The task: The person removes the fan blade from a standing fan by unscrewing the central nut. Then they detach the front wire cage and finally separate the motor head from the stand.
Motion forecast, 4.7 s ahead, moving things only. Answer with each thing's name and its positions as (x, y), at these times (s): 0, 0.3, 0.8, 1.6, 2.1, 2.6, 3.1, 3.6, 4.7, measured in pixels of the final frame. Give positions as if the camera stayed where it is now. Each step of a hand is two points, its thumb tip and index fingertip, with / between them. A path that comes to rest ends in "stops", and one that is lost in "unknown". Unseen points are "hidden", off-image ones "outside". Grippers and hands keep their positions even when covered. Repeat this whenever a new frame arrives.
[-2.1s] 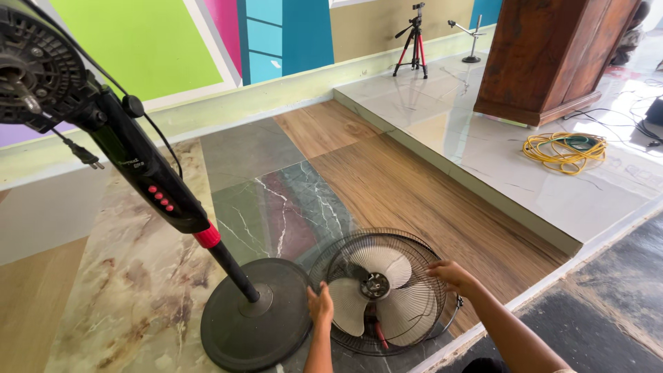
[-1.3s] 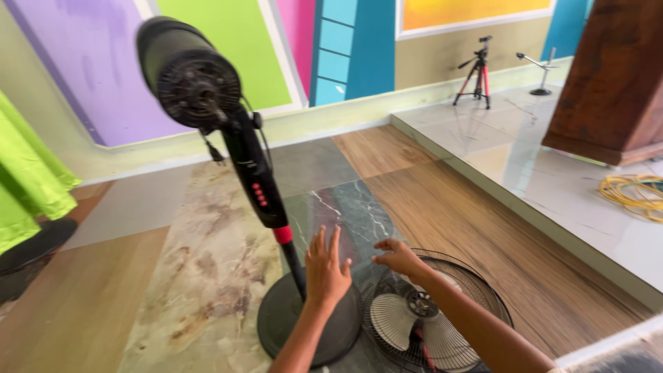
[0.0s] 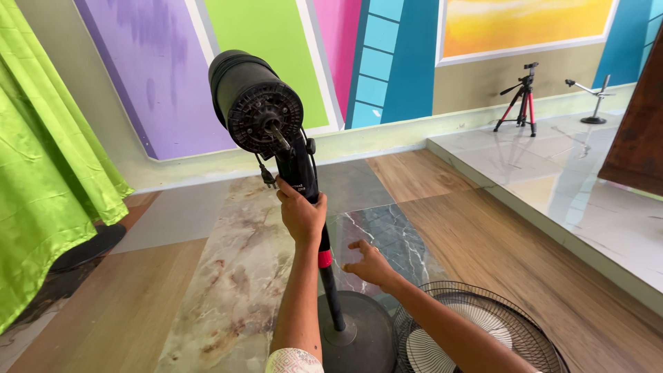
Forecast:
left hand: (318, 192)/(274, 176) (321, 193)/(278, 177) (334, 197)/(289, 175) (316, 213)/(284, 175) (313, 218)/(285, 179) (328, 233)/(298, 211) (329, 243)/(315, 217) (329, 230)/(307, 217) (322, 234)/(305, 216)
right hand: (343, 269)/(352, 245) (348, 275)/(358, 253) (329, 275)/(340, 256) (328, 294)/(342, 282) (325, 300)/(342, 283) (325, 303)/(341, 281) (325, 302)/(343, 286) (325, 302)/(340, 286) (328, 254)/(334, 256)

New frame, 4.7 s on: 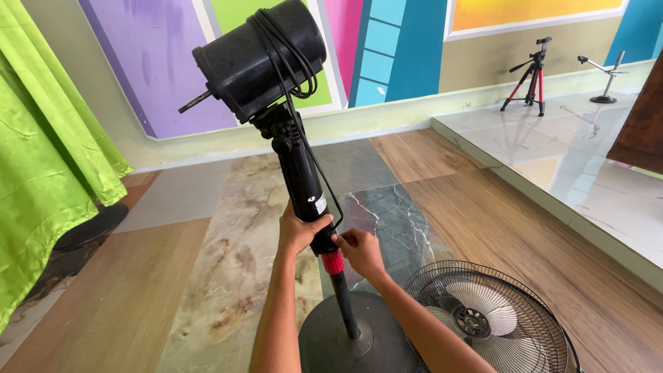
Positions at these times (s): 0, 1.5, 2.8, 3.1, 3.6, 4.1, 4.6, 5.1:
left hand: (330, 216)/(311, 197) (331, 218)/(313, 198) (332, 212)/(314, 190) (330, 194)/(305, 165) (334, 191)/(299, 164) stops
right hand: (335, 238)/(341, 240) (340, 251)/(348, 240) (344, 247)/(343, 236) (347, 247)/(345, 235) (350, 238)/(351, 239) (348, 237)/(348, 237) (348, 231)/(349, 237) (352, 241)/(348, 233)

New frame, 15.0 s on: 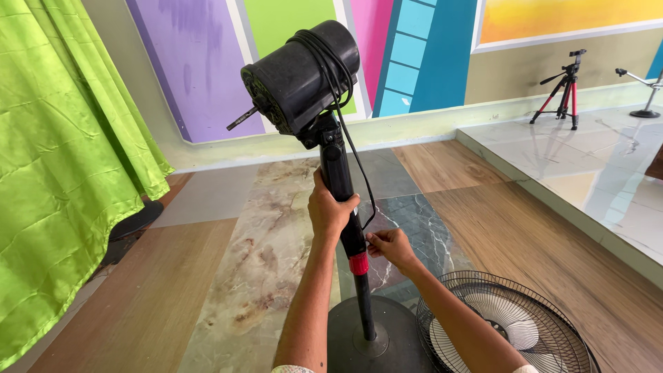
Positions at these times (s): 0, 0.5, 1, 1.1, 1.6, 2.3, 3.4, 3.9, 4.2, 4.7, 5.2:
right hand: (369, 234)/(367, 240) (371, 232)/(371, 245) (348, 265)/(360, 251) (348, 266)/(359, 251) (349, 269)/(359, 259) (347, 266)/(360, 255) (369, 247)/(368, 237) stops

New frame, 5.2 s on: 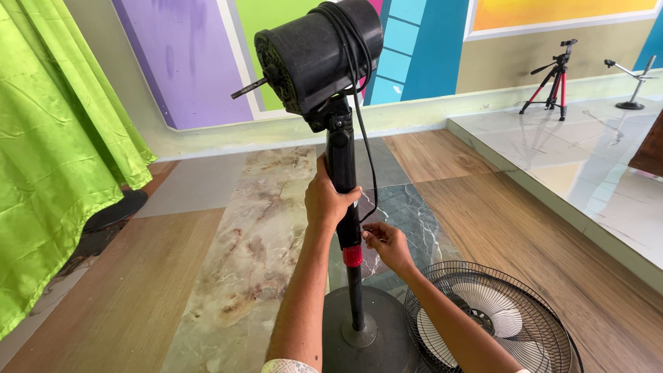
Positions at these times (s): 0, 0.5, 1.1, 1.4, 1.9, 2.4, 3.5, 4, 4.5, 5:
right hand: (364, 233)/(364, 228) (365, 234)/(367, 229) (371, 221)/(372, 246) (372, 215)/(375, 244) (369, 226)/(374, 240) (378, 222)/(374, 232) (372, 230)/(374, 232) (372, 223)/(371, 234) (351, 255)/(358, 245) (355, 254)/(365, 230)

